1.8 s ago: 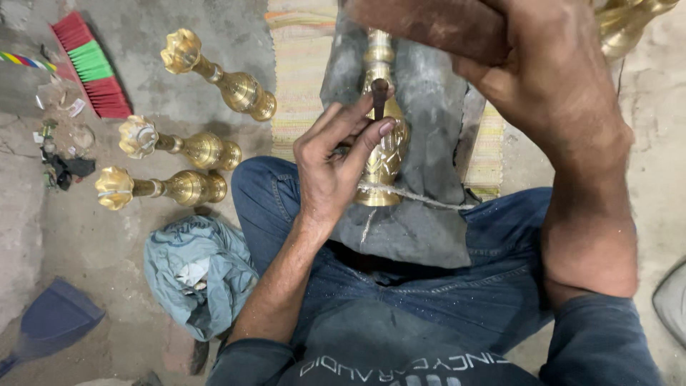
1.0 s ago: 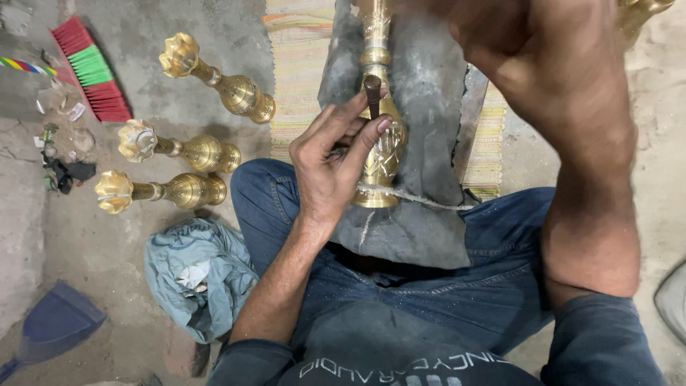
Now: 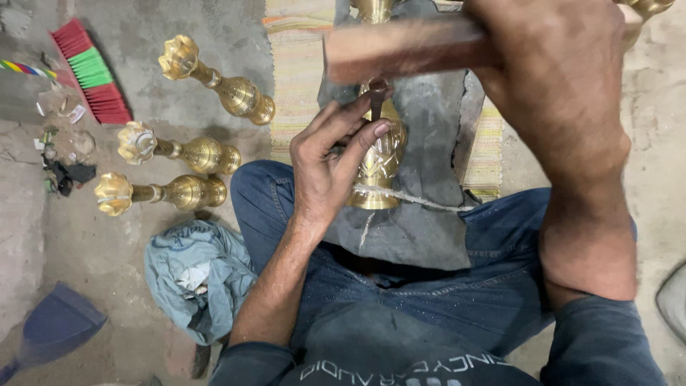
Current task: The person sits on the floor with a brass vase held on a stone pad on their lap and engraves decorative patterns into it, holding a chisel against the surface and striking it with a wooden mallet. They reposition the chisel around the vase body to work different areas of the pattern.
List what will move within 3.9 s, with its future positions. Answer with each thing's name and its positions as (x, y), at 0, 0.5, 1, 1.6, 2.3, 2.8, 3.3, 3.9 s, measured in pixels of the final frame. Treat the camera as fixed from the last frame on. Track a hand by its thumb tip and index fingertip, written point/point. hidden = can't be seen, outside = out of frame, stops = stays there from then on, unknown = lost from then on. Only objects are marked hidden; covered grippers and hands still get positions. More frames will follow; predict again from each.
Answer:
wooden block mallet: (450, 45) (449, 25) (451, 47) (448, 23) (443, 39) (447, 30) (472, 14) (441, 43)
right hand: (482, 60)/(491, 32) (502, 29)/(502, 4) (482, 37)/(495, 11) (469, 51)/(486, 26) (471, 57)/(484, 35) (498, 23)/(528, 9) (465, 23)/(491, 6) (464, 49)/(467, 13)

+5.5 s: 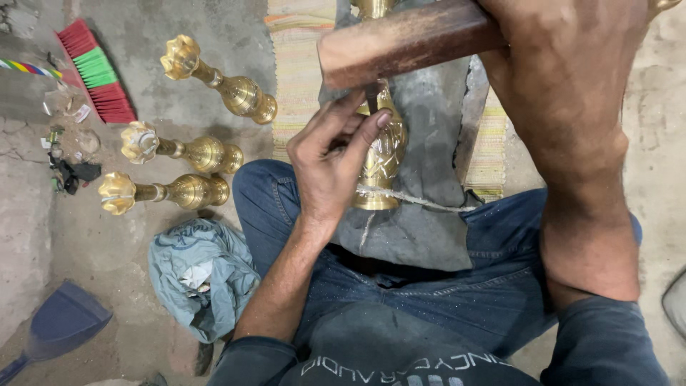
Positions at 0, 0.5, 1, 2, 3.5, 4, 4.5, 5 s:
wooden block mallet: (445, 33) (531, 13) (487, 27) hidden hidden (454, 34) (452, 22) (489, 23)
left hand: (383, 123)/(364, 92) (381, 122)/(362, 89) (381, 121)/(362, 89) (382, 120)/(368, 83) (380, 117)/(360, 87) (379, 116)/(360, 85) (380, 115)/(367, 79) (381, 116)/(371, 78)
right hand: (505, 25)/outside (484, 24)/outside (481, 59)/(492, 26) unknown

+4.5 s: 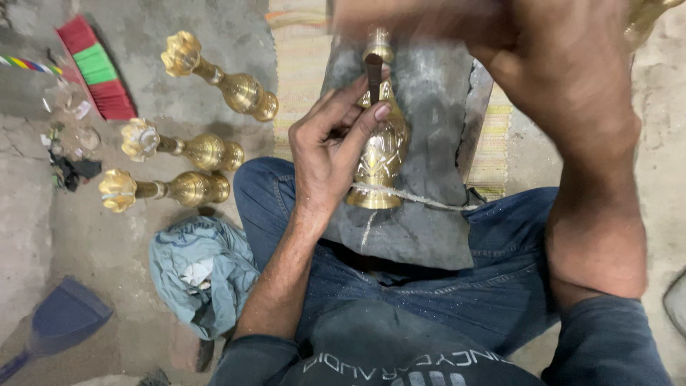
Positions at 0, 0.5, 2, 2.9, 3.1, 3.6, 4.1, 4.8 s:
dark metal chisel: (374, 93) (375, 93) (318, 127) (315, 127) (316, 127) (314, 128) (307, 115) (376, 67)
wooden block mallet: (456, 18) (493, 20) (485, 26) (485, 26) (485, 26) (485, 26) (485, 26) (482, 19)
left hand: (382, 112)/(369, 76) (383, 114)/(374, 75) (328, 120)/(315, 100) (328, 120)/(314, 103) (329, 121)/(317, 103) (328, 120)/(314, 101) (319, 121)/(302, 97) (389, 82)/(386, 53)
right hand: (472, 37)/(500, 18) (467, 45)/(489, 16) (412, 279)/(362, 225) (387, 379)/(359, 336) outside/(364, 345) outside/(387, 382) outside (471, 13)/outside

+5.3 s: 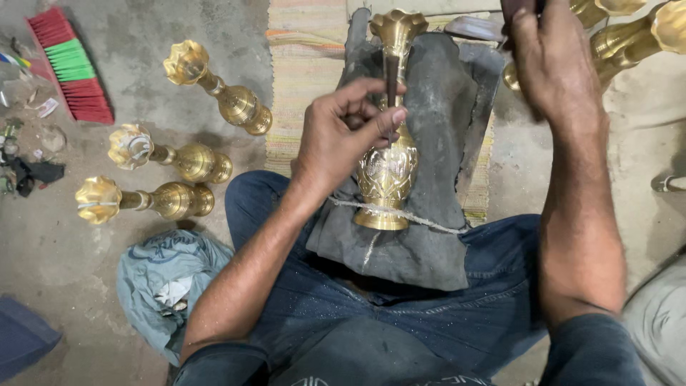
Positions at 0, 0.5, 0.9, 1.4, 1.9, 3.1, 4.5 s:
wooden block mallet: (522, 21) (487, 35) (459, 46) (479, 28) (464, 52) (489, 32) (479, 41)

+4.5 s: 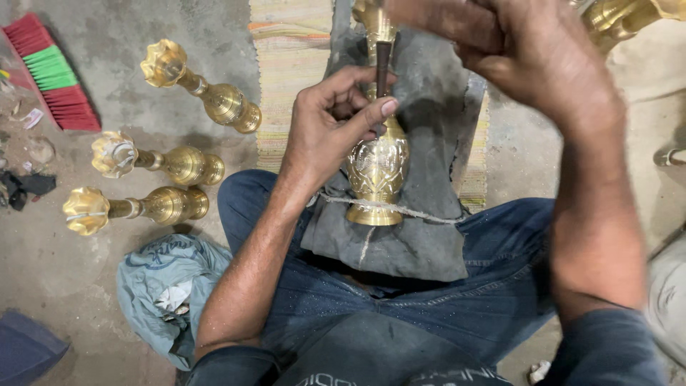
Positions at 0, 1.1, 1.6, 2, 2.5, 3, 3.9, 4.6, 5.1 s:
dark metal chisel: (382, 85) (306, 141) (306, 158) (397, 142) (413, 150) stops
wooden block mallet: (466, 21) (390, 106) (397, 105) (438, 87) (492, 140) (549, 132) (555, 135) (509, 128) (555, 130)
left hand: (390, 105)/(387, 77) (323, 141)/(304, 120) (320, 162)/(310, 141) (395, 171)/(394, 138) (408, 172)/(420, 137) (411, 173)/(420, 135) (408, 173)/(419, 138) stops
right hand: (471, 63)/(477, 29) (371, 150)/(401, 78) (374, 156)/(405, 81) (419, 121)/(449, 75) (493, 152)/(518, 131) (510, 154)/(531, 148) (521, 154)/(550, 138) (508, 150)/(534, 142) (518, 155)/(538, 144)

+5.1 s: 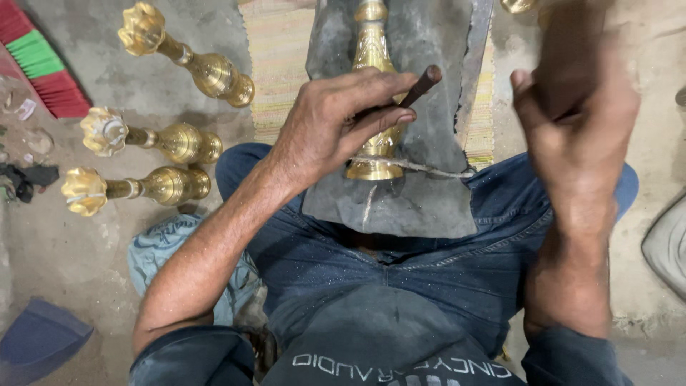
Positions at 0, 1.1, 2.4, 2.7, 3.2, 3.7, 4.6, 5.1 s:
wooden block mallet: (568, 62) (522, 68) (503, 74) (547, 58) (564, 46) (526, 42) (499, 63) (504, 67)
right hand: (527, 96)/(549, 80) (523, 86)/(548, 61) (522, 89)/(543, 64) (528, 88)/(555, 53) (523, 87)/(551, 54) (524, 85)/(553, 56) (524, 80)/(547, 59) (520, 87)/(545, 68)

